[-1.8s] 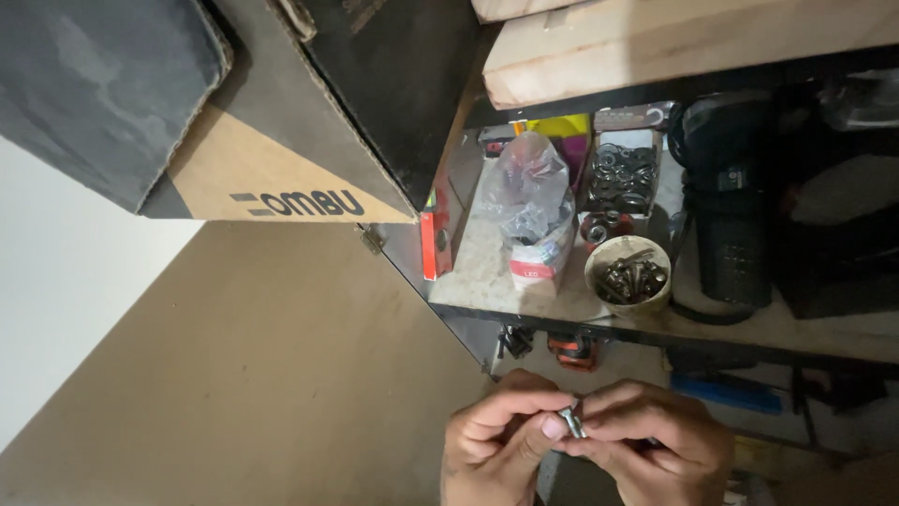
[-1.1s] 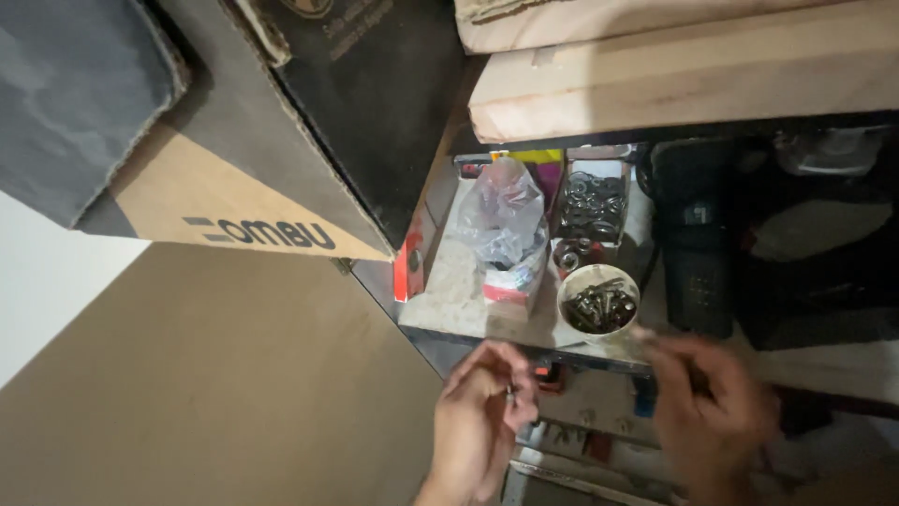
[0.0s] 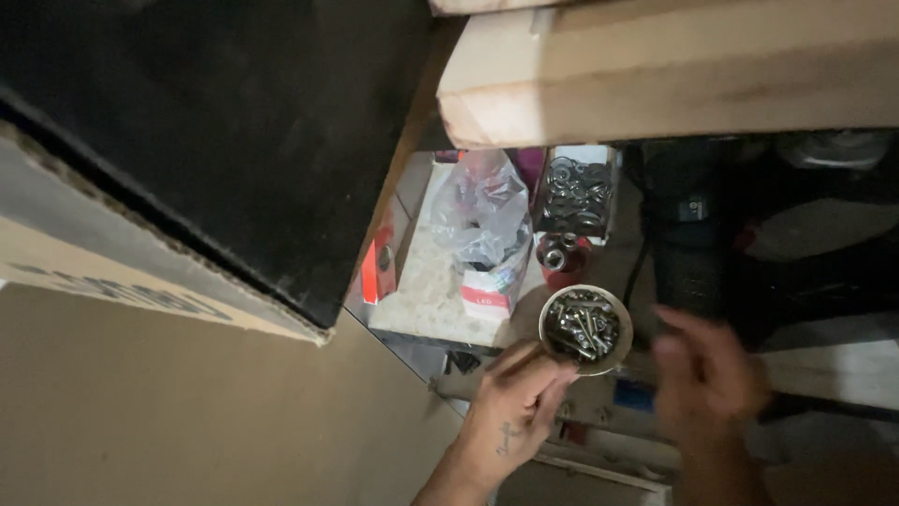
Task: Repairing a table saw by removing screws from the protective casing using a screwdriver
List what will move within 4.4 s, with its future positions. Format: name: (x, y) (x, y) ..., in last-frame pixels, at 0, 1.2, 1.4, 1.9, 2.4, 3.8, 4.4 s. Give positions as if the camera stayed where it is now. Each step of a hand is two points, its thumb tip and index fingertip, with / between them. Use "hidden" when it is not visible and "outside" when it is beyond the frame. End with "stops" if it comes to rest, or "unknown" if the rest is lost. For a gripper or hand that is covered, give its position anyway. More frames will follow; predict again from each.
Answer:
left hand: (566, 373)/(571, 375) (586, 386)/(578, 399) (582, 383)/(588, 381) (580, 377)/(586, 375) (600, 363)/(603, 361) outside outside
right hand: (675, 341)/(669, 315) (608, 398)/(617, 307) (606, 397)/(622, 311) (602, 395)/(623, 307) (591, 369)/(618, 302) outside outside

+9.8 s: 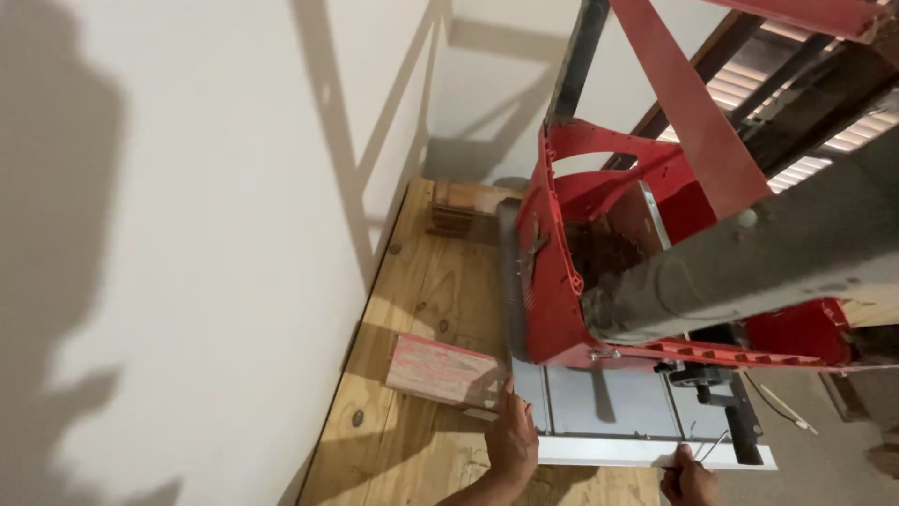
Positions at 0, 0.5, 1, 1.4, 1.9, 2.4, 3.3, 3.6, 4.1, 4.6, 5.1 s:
red table saw with stand: (639, 302) (636, 298) (637, 305) (642, 307) (630, 295) (609, 318) stops
red-edged wooden block: (448, 374) (448, 374) (454, 372) (455, 383) (445, 428) (442, 421) (442, 412) (446, 404) stops
screwdriver with black and red handle: (694, 464) (697, 480) (563, 464) (550, 463) (554, 459) (550, 500) (469, 503) outside (491, 498) outside (490, 492)
short silver screw: hidden hidden hidden hidden hidden hidden (451, 415) (454, 414) (463, 420) (474, 426) (484, 434)
left hand: (528, 407)/(522, 407) (514, 414)/(508, 419) (449, 338)/(448, 324) (433, 364)/(431, 367) (411, 406)/(423, 371) (429, 388)/(419, 388) (452, 425)/(450, 400) (433, 428)/(450, 407) (448, 436)/(455, 434) (477, 433)/(483, 426) (479, 437)/(489, 429)
right hand: (686, 442)/(677, 465) (684, 458)/(667, 469) (563, 441)/(557, 460) (537, 442)/(538, 463) (536, 442)/(537, 457) (551, 490)/outside (464, 493)/outside (485, 494)/outside (487, 480)/(485, 502) outside (486, 495)/(469, 503)

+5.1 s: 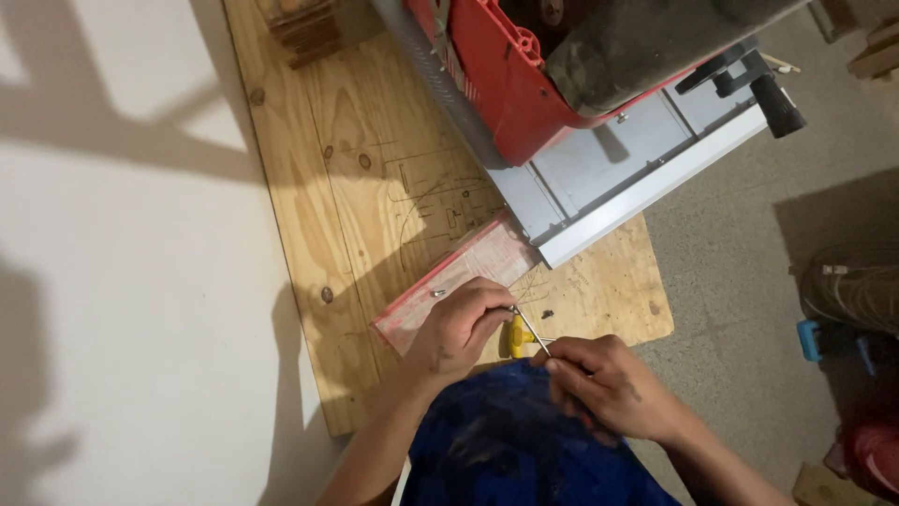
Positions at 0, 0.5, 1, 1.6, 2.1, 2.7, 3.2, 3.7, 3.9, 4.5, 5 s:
screwdriver with black and red handle: (549, 356) (546, 358) (542, 343) (513, 316) (485, 297) (433, 173) (437, 158) (446, 157) (444, 151) (447, 149) (444, 162)
short silver screw: (511, 308) (495, 324) (489, 322) (499, 257) (508, 204) (518, 109) (533, 102) (537, 114) (531, 105) stops
left hand: (508, 314)/(514, 301) (493, 328)/(505, 317) (479, 324)/(500, 320) (497, 316)/(493, 327) (489, 311)/(478, 241) (433, 184)/(428, 195) (441, 171)/(437, 165) (448, 173)/(445, 162) (447, 166)/(444, 155) (464, 181)/(442, 142) (447, 185)/(439, 165)
right hand: (548, 363)/(534, 377) (541, 361)/(538, 366) (536, 347)/(530, 330) (504, 324)/(502, 299) (504, 214)/(496, 219) (509, 131)/(518, 136) (530, 120)/(528, 109) (535, 135)/(533, 114) (517, 128)/(518, 102) (520, 113)/(518, 93) (524, 108)/(522, 91)

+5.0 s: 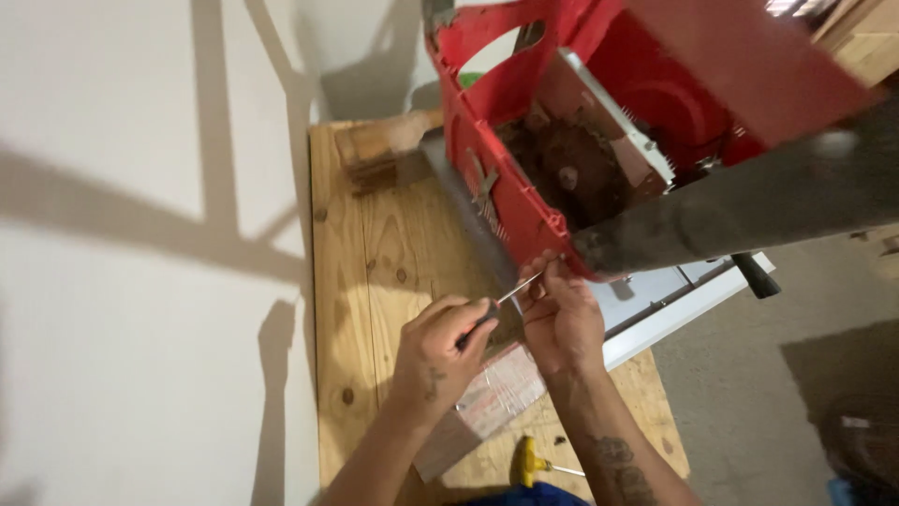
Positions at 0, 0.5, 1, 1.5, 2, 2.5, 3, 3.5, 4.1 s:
screwdriver with black and red handle: (496, 305) (478, 302) (473, 300) (482, 295) (478, 295) (484, 298) (480, 294) (481, 294) (485, 302)
left hand: (497, 321)/(493, 307) (480, 310)/(472, 317) (475, 316)/(473, 300) (481, 305)/(491, 299) (481, 306)/(472, 286) (489, 305)/(490, 295) (485, 312)/(473, 289) (483, 302)/(485, 300) (470, 311)/(480, 308)
right hand: (552, 264)/(551, 253) (544, 271)/(535, 265) (556, 262)/(538, 256) (547, 265)/(534, 258) (539, 270)/(533, 259) (539, 275)/(532, 260) (535, 275)/(532, 257) (545, 266)/(535, 253) (554, 261)/(525, 255)

